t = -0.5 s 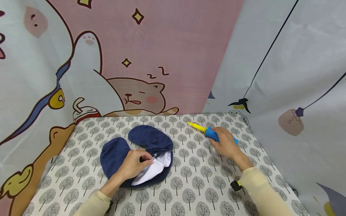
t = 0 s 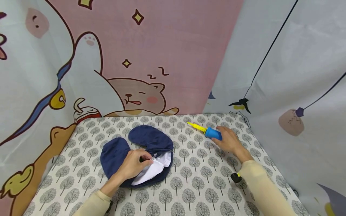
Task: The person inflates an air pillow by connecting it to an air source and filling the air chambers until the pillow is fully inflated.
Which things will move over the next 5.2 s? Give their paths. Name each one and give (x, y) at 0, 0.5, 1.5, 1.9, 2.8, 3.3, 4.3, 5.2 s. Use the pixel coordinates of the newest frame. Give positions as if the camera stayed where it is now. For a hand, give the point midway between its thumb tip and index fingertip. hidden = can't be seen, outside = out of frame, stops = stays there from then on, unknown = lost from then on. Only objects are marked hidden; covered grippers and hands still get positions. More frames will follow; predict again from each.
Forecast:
blue and yellow hand pump: (216, 135) (216, 135) (207, 137) (201, 141) (189, 153) (188, 153) (187, 156) (186, 155)
right hand: (219, 133) (218, 134) (213, 137) (208, 142) (197, 153) (196, 153) (196, 156) (194, 157)

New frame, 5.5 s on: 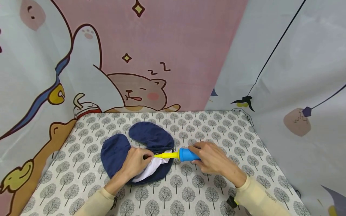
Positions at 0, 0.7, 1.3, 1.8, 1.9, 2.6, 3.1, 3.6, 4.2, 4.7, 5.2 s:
left hand: (157, 158) (155, 153) (155, 153) (155, 151) (156, 152) (155, 152) (155, 152) (156, 155) (161, 153) (174, 151) (177, 151)

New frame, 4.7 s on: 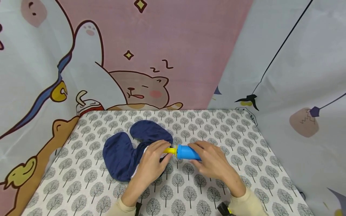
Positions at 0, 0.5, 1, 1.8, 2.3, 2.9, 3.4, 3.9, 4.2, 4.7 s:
blue and yellow hand pump: (185, 152) (184, 151) (183, 148) (189, 144) (192, 141) (183, 143) (187, 142) (199, 141) (195, 143) (184, 146)
left hand: (175, 151) (178, 150) (178, 148) (176, 145) (173, 143) (173, 143) (172, 143) (170, 143) (173, 145) (175, 146)
right hand: (193, 153) (192, 152) (191, 149) (200, 145) (208, 141) (197, 143) (202, 142) (219, 140) (215, 144) (200, 146)

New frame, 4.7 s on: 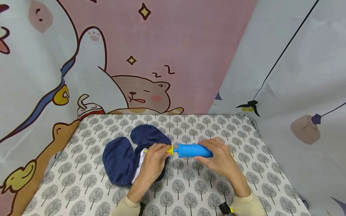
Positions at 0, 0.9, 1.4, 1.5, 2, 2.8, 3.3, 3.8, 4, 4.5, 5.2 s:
blue and yellow hand pump: (185, 151) (199, 148) (187, 151) (184, 151) (189, 149) (200, 145) (187, 150) (188, 151) (195, 151) (201, 153) (191, 154)
right hand: (201, 151) (218, 147) (202, 151) (199, 152) (206, 149) (222, 145) (204, 150) (205, 151) (214, 151) (222, 155) (210, 155)

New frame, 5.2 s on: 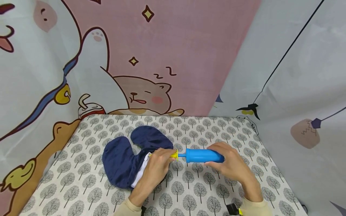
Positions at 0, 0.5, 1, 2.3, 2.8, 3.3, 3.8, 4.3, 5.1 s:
blue and yellow hand pump: (191, 155) (206, 153) (200, 155) (205, 153) (201, 154) (189, 156) (193, 155) (206, 154) (196, 155)
right hand: (210, 157) (228, 154) (220, 155) (227, 152) (223, 154) (206, 159) (211, 156) (228, 153) (216, 156)

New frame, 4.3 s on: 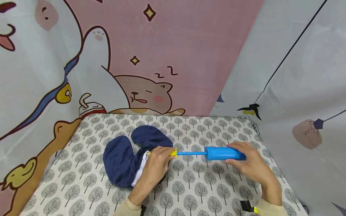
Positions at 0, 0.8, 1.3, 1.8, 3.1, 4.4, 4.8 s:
blue and yellow hand pump: (207, 154) (197, 155) (188, 156) (203, 154) (188, 156) (200, 155) (189, 156)
right hand: (230, 153) (217, 156) (205, 158) (225, 154) (205, 158) (220, 157) (206, 158)

